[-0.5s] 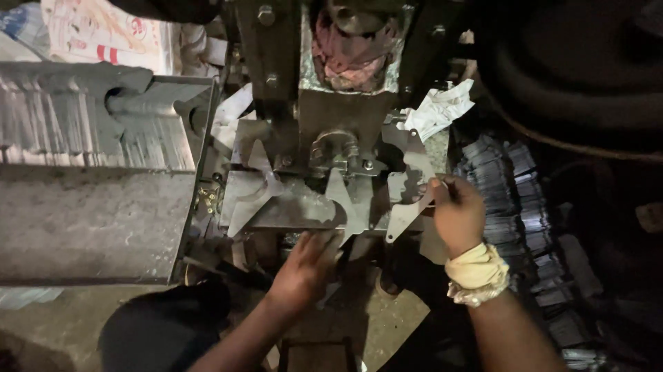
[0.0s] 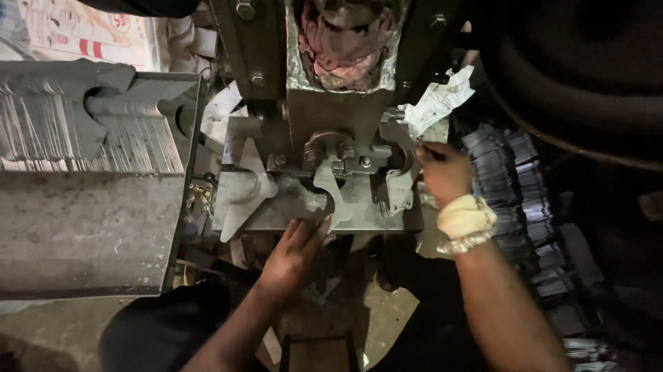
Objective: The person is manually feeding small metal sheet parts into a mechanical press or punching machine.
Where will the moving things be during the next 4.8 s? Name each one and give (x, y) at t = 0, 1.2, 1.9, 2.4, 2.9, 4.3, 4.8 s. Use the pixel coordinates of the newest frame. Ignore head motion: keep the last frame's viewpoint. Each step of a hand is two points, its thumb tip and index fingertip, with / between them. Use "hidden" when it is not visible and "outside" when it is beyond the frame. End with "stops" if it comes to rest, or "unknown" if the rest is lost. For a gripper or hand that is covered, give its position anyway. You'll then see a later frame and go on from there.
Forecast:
flat notched metal plate: (338, 200) (344, 219) (337, 203) (415, 195) (406, 161) (390, 164) (390, 164)
flat notched metal plate: (261, 187) (249, 188) (260, 194) (343, 199) (335, 201) (294, 217) (349, 202)
left hand: (318, 248)/(329, 217) (244, 231)/(243, 203) (250, 240)/(257, 212) (319, 250)/(330, 223) (322, 250)/(328, 221) (217, 273)/(208, 282) unknown
right hand: (419, 151)/(420, 147) (334, 224)/(328, 227) (331, 193)/(321, 201) (422, 197)/(420, 193) (414, 154)/(417, 144) (309, 213)/(295, 204) (315, 190)/(320, 180)

